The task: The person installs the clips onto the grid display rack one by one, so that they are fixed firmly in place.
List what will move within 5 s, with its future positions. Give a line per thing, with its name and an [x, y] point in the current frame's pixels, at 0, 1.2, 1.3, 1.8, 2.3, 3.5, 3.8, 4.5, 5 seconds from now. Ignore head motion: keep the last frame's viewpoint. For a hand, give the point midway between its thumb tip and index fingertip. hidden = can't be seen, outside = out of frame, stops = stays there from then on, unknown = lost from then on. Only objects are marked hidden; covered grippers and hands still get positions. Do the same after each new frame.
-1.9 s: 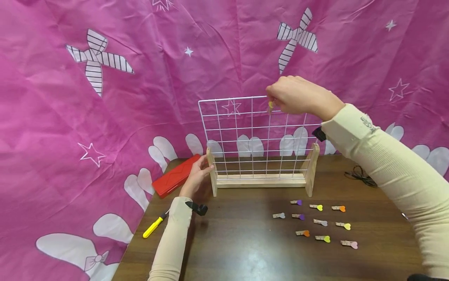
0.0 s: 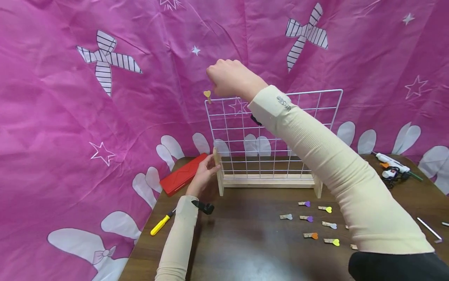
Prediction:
purple heart wooden clip: [304, 204] [304, 204] [304, 204] [304, 204] [304, 204] [299, 197] [296, 183] [275, 138] [245, 100]
right hand: [216, 86] [284, 146] [288, 151] [300, 185] [306, 204] [301, 198] [295, 182] [277, 134] [250, 93]

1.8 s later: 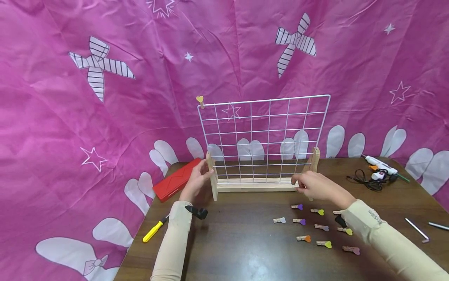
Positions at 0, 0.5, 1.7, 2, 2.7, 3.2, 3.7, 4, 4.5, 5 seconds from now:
purple heart wooden clip: [297, 207] [297, 207] [292, 199] [288, 185] [266, 141] [237, 104] [218, 98] [214, 102] stops
right hand: [292, 187] [298, 206] [293, 200] [287, 184] [268, 137] [241, 98] [221, 93] [213, 92] [213, 94] [220, 97]

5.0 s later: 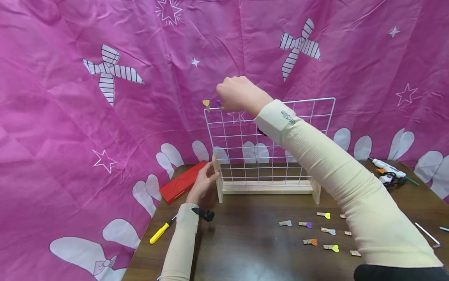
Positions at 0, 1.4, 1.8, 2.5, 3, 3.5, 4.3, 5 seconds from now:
lime-yellow heart wooden clip: [324, 215] [324, 215] [324, 215] [323, 214] [324, 214] [319, 213] [301, 179] [268, 125]
right hand: [225, 101] [307, 164] [324, 188] [326, 216] [326, 219] [323, 215] [305, 176] [270, 123]

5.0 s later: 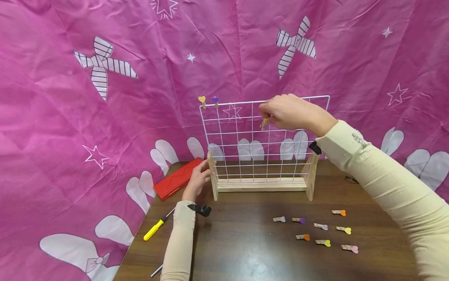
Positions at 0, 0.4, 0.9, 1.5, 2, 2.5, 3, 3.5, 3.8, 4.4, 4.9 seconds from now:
lime-yellow heart wooden clip: [265, 123] [246, 106] [230, 99] stops
right hand: [267, 120] [250, 99] [231, 91] [230, 95] [256, 98] [291, 133] [315, 169] [337, 203] [341, 214] stops

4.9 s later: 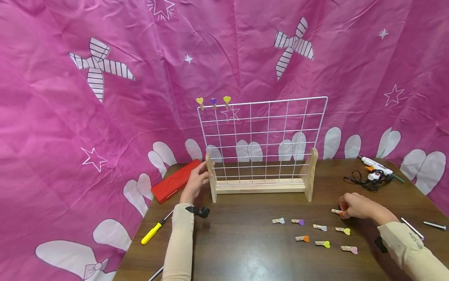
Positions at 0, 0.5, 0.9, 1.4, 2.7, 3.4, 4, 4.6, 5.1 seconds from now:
orange heart wooden clip: [337, 212] [331, 203] [312, 182] [283, 146] [239, 102] stops
right hand: [341, 216] [332, 202] [311, 181] [285, 144] [241, 98] [244, 100] [267, 134] [273, 179] [278, 211]

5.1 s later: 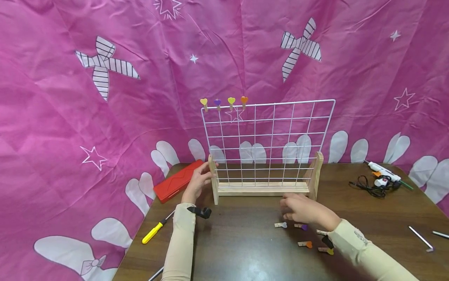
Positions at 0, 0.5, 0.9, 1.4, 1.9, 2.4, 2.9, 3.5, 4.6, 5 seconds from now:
white heart wooden clip: [281, 225] [280, 225] [280, 226] [275, 224] [273, 196] [271, 154] [261, 107] [256, 100] stops
right hand: [282, 215] [284, 226] [284, 226] [278, 224] [275, 195] [277, 149] [265, 102] [256, 93] [287, 117] [299, 147]

